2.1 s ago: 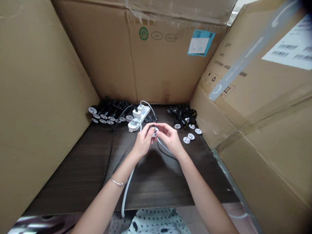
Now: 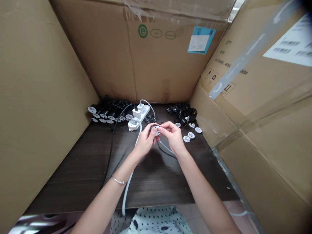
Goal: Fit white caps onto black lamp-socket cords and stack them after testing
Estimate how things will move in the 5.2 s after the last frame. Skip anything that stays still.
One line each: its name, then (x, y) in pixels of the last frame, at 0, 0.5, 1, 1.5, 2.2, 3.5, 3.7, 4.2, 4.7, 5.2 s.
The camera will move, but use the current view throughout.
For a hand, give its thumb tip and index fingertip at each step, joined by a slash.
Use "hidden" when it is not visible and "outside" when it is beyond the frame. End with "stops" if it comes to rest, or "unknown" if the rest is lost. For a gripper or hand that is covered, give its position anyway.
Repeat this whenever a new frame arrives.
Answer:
left hand: (156, 128)/(159, 126) (160, 130)/(160, 128) (160, 132)/(160, 126) (159, 135)/(160, 124) (155, 127)/(158, 126) (156, 132)/(156, 121) (151, 126)/(156, 120) stops
right hand: (159, 128)/(161, 129) (163, 126)/(160, 125) (162, 126)/(159, 125) (161, 131)/(160, 128) (157, 133)/(156, 129) (159, 134)/(157, 126) (161, 134)/(162, 123) (162, 133)/(162, 124) (159, 133)/(159, 124) (157, 131)/(156, 123)

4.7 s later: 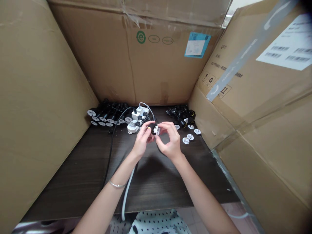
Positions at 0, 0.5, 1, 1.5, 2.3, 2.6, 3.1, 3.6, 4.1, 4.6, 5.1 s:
right hand: (158, 136)/(158, 126) (156, 134)/(156, 126) (159, 133)/(158, 123) (157, 133)/(155, 126) (160, 129)/(157, 127) (159, 129)/(158, 128) (159, 129)/(158, 128) (161, 127)/(158, 126) (159, 129)/(158, 126) stops

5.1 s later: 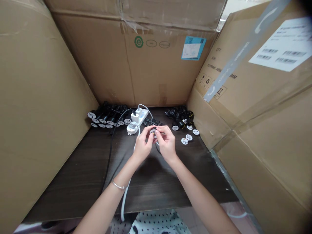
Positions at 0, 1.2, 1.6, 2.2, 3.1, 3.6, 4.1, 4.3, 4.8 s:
white round socket cap: (154, 133) (147, 133) (104, 115) (107, 117) (109, 117) stops
black lamp-socket cord: (153, 129) (149, 128) (104, 110) (108, 112) (111, 113) stops
black lamp-socket cord: hidden hidden hidden hidden (182, 118) (152, 134) (149, 128) (150, 128) (152, 130)
white round socket cap: (189, 137) (189, 137) (189, 137) (189, 137) (189, 137) (189, 137) (184, 133) (182, 131) (178, 127)
left hand: (153, 134)/(155, 127) (145, 133)/(145, 124) (106, 115)/(101, 111) (108, 117)/(107, 112) (154, 135)/(157, 129) (150, 132)/(154, 129) (148, 130)/(150, 123) (150, 131)/(149, 122) (152, 132)/(152, 124)
right hand: (157, 132)/(156, 132) (156, 138)/(157, 129) (160, 134)/(166, 125) (177, 124)/(182, 116) (178, 121)/(181, 123) (158, 129)/(154, 131) (179, 125)/(182, 122) (185, 133)/(186, 129) (177, 123)/(177, 123)

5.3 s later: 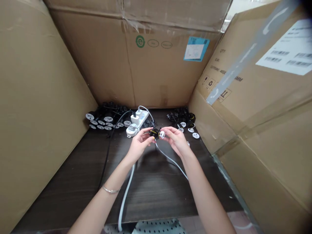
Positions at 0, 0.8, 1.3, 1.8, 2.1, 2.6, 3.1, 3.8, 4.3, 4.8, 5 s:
white round socket cap: (162, 135) (156, 138) (155, 138) (156, 136) (154, 137) (156, 135) (154, 138) (154, 138) (151, 132) (154, 136) (154, 138)
left hand: (154, 138)/(153, 128) (152, 136)/(151, 129) (152, 137)/(150, 129) (148, 134)/(150, 128) (151, 135)/(149, 128) (153, 137)/(152, 129) (154, 137)/(154, 131) (153, 136)/(154, 132) (150, 133)/(151, 130) (154, 136)/(155, 131) (156, 138)/(155, 133)
right hand: (165, 131)/(164, 130) (158, 139)/(158, 135) (155, 138)/(159, 135) (157, 136)/(160, 134) (156, 136)/(159, 135) (156, 136)/(161, 134) (155, 139)/(158, 133) (155, 134)/(152, 132) (150, 147)/(149, 131) (155, 135)/(151, 129) (155, 135)/(151, 133)

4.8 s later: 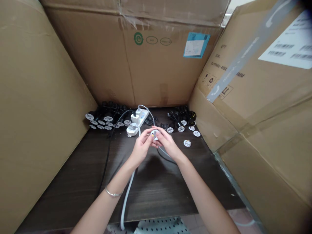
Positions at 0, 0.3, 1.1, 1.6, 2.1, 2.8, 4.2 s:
black lamp-socket cord: (154, 132) (154, 133) (156, 135) (156, 135) (155, 136) (156, 141) (154, 139)
white round socket cap: (155, 135) (154, 136) (154, 140) (157, 140) (156, 141) (156, 145) (155, 143)
left hand: (155, 135)/(155, 130) (156, 137)/(156, 132) (157, 142)/(157, 133) (159, 142)/(155, 132) (159, 144)/(154, 136) (158, 148)/(162, 140) (157, 145)/(160, 134)
right hand: (156, 134)/(151, 128) (156, 134)/(152, 132) (155, 136)/(152, 133) (152, 137)/(152, 128) (150, 142)/(150, 132) (150, 150)/(149, 138) (153, 145)/(152, 133)

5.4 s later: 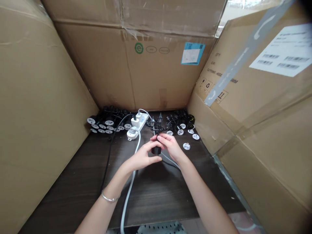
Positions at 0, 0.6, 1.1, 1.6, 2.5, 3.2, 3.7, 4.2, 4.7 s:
black lamp-socket cord: (156, 150) (132, 126) (89, 115) (99, 115) (97, 118) stops
black lamp-socket cord: (174, 129) (174, 129) (174, 129) (174, 129) (170, 134) (166, 136) (140, 143) (151, 139) (155, 141)
white round socket cap: (170, 133) (170, 133) (170, 133) (170, 133) (170, 133) hidden hidden (166, 141) (165, 136)
left hand: (161, 158)/(163, 150) (132, 128)/(129, 123) (92, 117)/(92, 114) (99, 116)/(99, 117) (147, 140)/(150, 137) (155, 144)/(153, 132) (150, 144)/(144, 133) (154, 144)/(151, 132) (156, 145)/(155, 135)
right hand: (158, 137)/(153, 138) (160, 134)/(156, 133) (160, 134)/(157, 133) (161, 133)/(157, 133) (165, 136)/(168, 135) (170, 132)/(164, 128) (169, 130)/(162, 129) (168, 140)/(163, 138) (166, 132)/(162, 131)

